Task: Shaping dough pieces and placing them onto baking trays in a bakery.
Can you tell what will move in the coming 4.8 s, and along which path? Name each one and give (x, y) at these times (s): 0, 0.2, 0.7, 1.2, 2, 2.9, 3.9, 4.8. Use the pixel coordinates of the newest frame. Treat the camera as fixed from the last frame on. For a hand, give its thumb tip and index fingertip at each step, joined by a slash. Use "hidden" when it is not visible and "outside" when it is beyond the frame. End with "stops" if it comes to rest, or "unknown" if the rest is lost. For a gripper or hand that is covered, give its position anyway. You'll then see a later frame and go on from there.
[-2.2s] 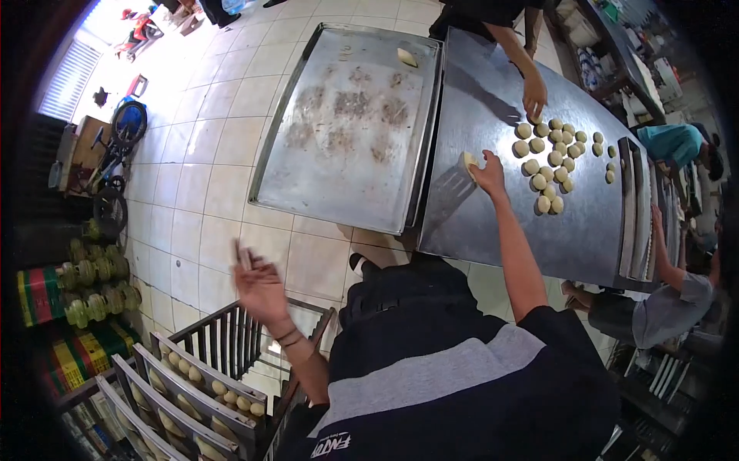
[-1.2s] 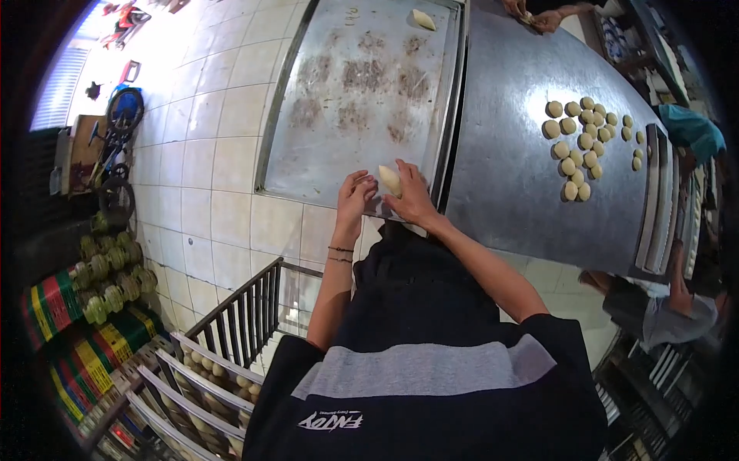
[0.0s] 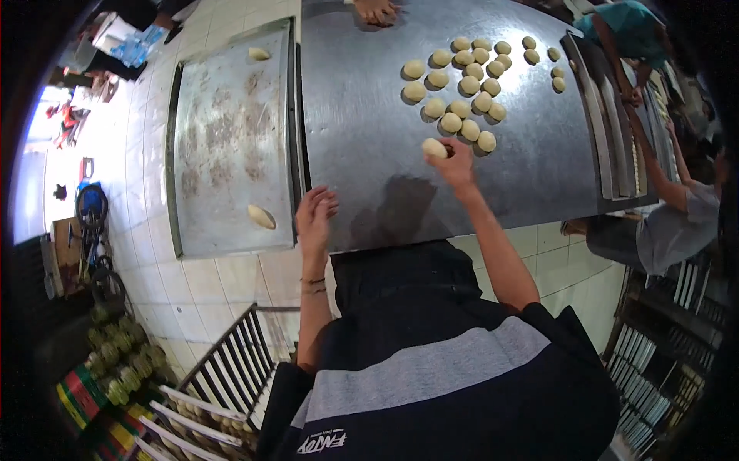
pale dough piece: (434, 149) (390, 195) (397, 203) (396, 201) (394, 193) (398, 203) (262, 167) (258, 172)
pale dough piece: (450, 122) (450, 122) (450, 122) (450, 122) (450, 122) (450, 122) (450, 122) (429, 136)
left hand: (323, 199)/(324, 189) (375, 194)/(375, 187) (384, 189)/(376, 173) (399, 226)/(400, 201) (383, 189)/(374, 169) (364, 202)/(368, 170) (253, 172)/(246, 156) (329, 191)/(328, 177)
right hand: (429, 157)/(434, 149) (403, 199)/(395, 179) (403, 190)/(392, 168) (377, 152)/(372, 131) (414, 178)/(415, 169) (401, 180)/(399, 174) (274, 178)/(266, 158) (427, 144)/(430, 127)

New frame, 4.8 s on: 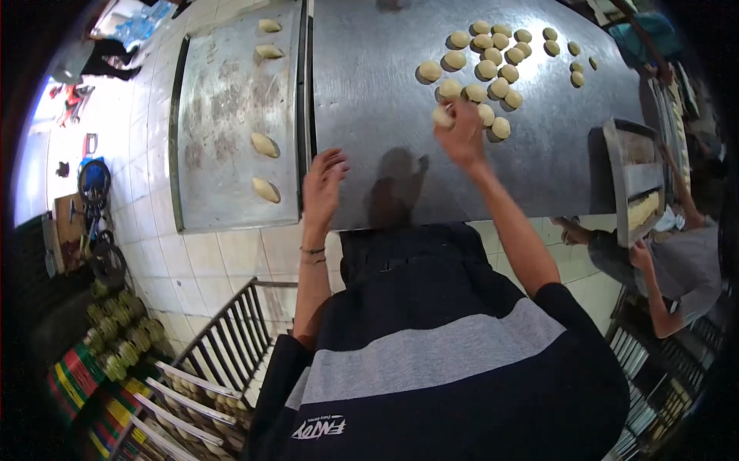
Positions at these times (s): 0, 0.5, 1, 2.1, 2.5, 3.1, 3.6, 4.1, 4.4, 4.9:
pale dough piece: (443, 116) (416, 172) (419, 183) (418, 182) (416, 182) (410, 181) (414, 179) (413, 176) (415, 168) (417, 175)
left hand: (336, 167)/(336, 152) (406, 173)/(405, 162) (410, 180)/(408, 176) (409, 176)/(406, 171) (407, 174)/(405, 168) (427, 213)/(429, 186) (420, 213)/(427, 183) (409, 183)/(403, 170) (394, 163)/(379, 143) (414, 186)/(407, 148)
right hand: (440, 124)/(444, 108) (420, 179)/(415, 162) (424, 190)/(417, 173) (427, 173)/(423, 168) (423, 177)/(421, 170) (404, 135)/(398, 116) (371, 133)/(362, 112) (426, 172)/(427, 165) (444, 138)/(447, 126) (417, 152)/(412, 136)

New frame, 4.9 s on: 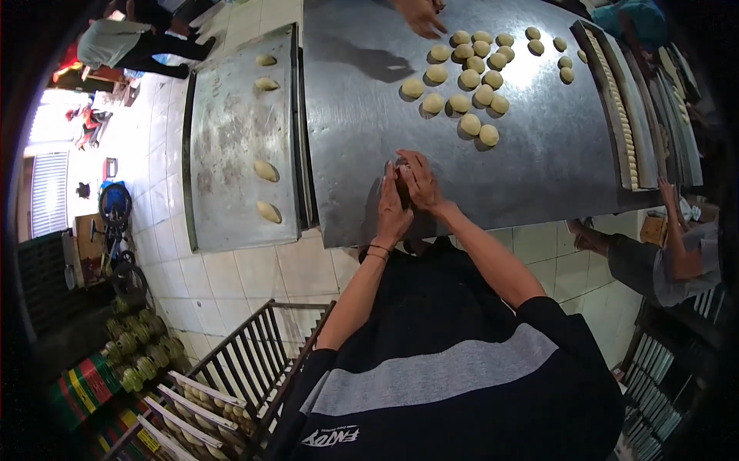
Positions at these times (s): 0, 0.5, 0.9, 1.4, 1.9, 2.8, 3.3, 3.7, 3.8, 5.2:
pale dough piece: (408, 190) (410, 196) (379, 196) (262, 123) stops
round dough ball: (432, 104) (432, 104) (432, 104) (432, 104) (432, 104) (432, 104) (427, 143) (398, 178) (406, 178) (361, 217)
round dough ball: (411, 89) (411, 89) (411, 89) (411, 89) (411, 89) (411, 89) (411, 89) (411, 89) (411, 89) (499, 208)
left hand: (408, 202)/(396, 165) (389, 200)/(386, 171) (312, 245)/(305, 227) (247, 241)/(243, 228) (221, 233)/(218, 221) (297, 204)/(296, 189) (359, 203)/(357, 187) (398, 187)/(388, 165) (403, 187)/(394, 163) (368, 213)/(360, 196)
right hand: (405, 168)/(400, 153) (411, 188)/(404, 176) (379, 191)/(373, 182) (265, 120)/(262, 102) (276, 170)/(269, 145) (432, 93)/(437, 78) (421, 139)/(423, 130) (401, 175)/(397, 166) (408, 182)/(405, 169) (495, 197)/(498, 191)

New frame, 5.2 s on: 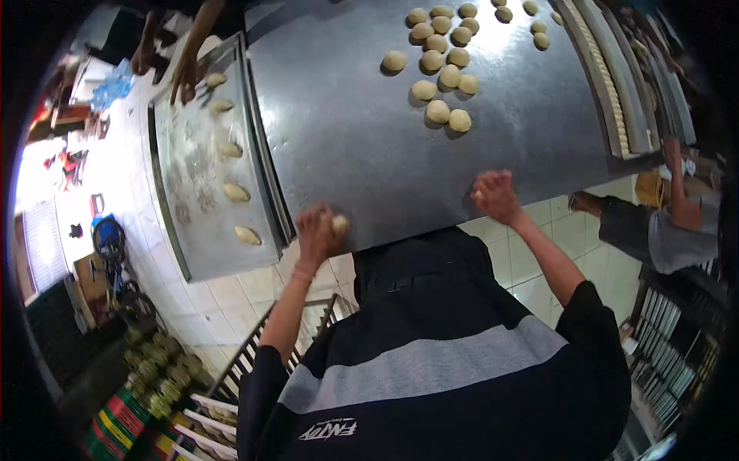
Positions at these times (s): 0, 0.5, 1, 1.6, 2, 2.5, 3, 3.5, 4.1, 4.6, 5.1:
round dough ball: (338, 225) (320, 181) (333, 192) (330, 192) (330, 192) (330, 192) (330, 192) (330, 192) (307, 206) (284, 221) (241, 285)
round dough ball: (480, 194) (501, 153) (480, 175) (314, 240) (272, 259) (216, 282) (209, 281) (228, 282) (221, 252) stops
left hand: (344, 220)/(333, 204) (328, 173)/(321, 162) (345, 194)/(334, 178) (320, 246)/(310, 217) (248, 253)/(256, 227) (181, 286)/(186, 249) (202, 279)/(217, 268) (225, 271)/(239, 269) (228, 253)/(212, 242) (230, 260)/(234, 242) (245, 290)/(235, 267)
right hand: (474, 185)/(476, 179) (489, 140)/(491, 139) (470, 180)/(473, 158) (322, 244)/(320, 233) (266, 269)/(264, 258) (218, 288)/(210, 280) (209, 290)/(201, 281) (228, 279)/(223, 274) (317, 191)/(312, 171) (288, 228)/(284, 208) (246, 281)/(246, 268)

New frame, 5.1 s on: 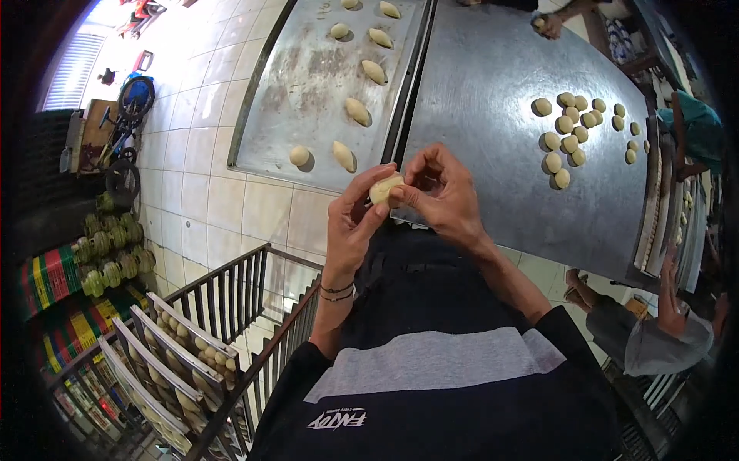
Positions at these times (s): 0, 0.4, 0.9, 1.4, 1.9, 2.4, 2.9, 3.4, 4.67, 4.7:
round dough ball: (387, 190) (389, 200) (324, 177) (280, 171) (276, 165) (249, 146) (261, 147) stops
round dough ball: (552, 163) (552, 163) (552, 163) (552, 163) (552, 163) (552, 163) (552, 163) (552, 163) (442, 151) (446, 139)
round dough ball: (561, 179) (561, 179) (561, 179) (561, 179) (561, 179) (561, 179) (561, 179) (561, 173) (559, 198) (561, 189)
left hand: (388, 198)/(389, 169) (372, 205)/(384, 168) (298, 172)/(311, 139) (269, 161)/(299, 152) (277, 157)/(295, 157) (264, 149)/(251, 136) (304, 167)/(303, 145) (313, 148)/(301, 134) (451, 153)/(452, 142) (456, 150)/(458, 139)
right hand: (395, 189)/(399, 177) (391, 219)/(388, 202) (333, 200)/(332, 185) (289, 171)/(284, 156) (290, 160)/(286, 153) (338, 154)/(336, 128) (449, 175)/(447, 163) (554, 161)/(562, 154) (556, 187)/(561, 186) (554, 183)/(559, 181)

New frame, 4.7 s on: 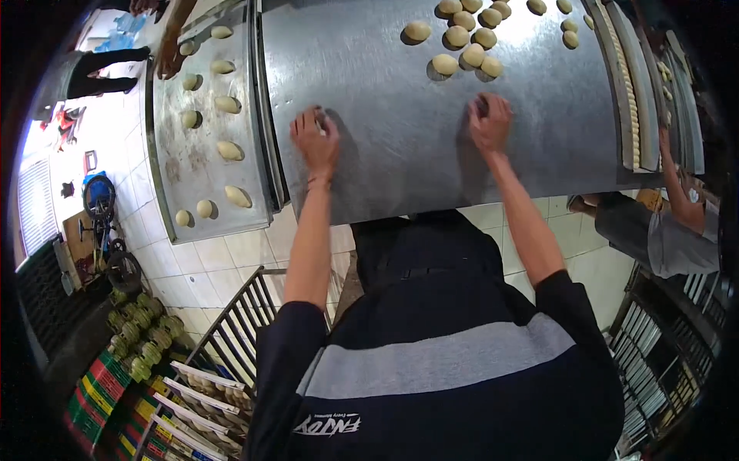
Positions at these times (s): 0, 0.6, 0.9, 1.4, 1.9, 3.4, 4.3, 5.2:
round dough ball: (321, 127) (339, 163) (339, 163) (339, 163) (339, 163) hidden (292, 173) (290, 201)
round dough ball: (484, 114) (408, 161) (301, 192) (214, 243) (157, 251) (156, 193) (161, 191) (161, 191)
left hand: (336, 132)/(332, 120) (364, 173)/(365, 158) (306, 192)/(311, 165) (230, 225)/(238, 198) (169, 230)/(181, 201) (178, 183)/(158, 174) (260, 203)/(259, 169) (225, 220)/(245, 163)
right hand: (472, 111)/(479, 105) (409, 173)/(412, 141) (327, 194)/(317, 172) (239, 240)/(234, 226) (185, 248)/(181, 237) (316, 141)/(316, 113) (258, 197)/(262, 176) (277, 228)/(271, 218)

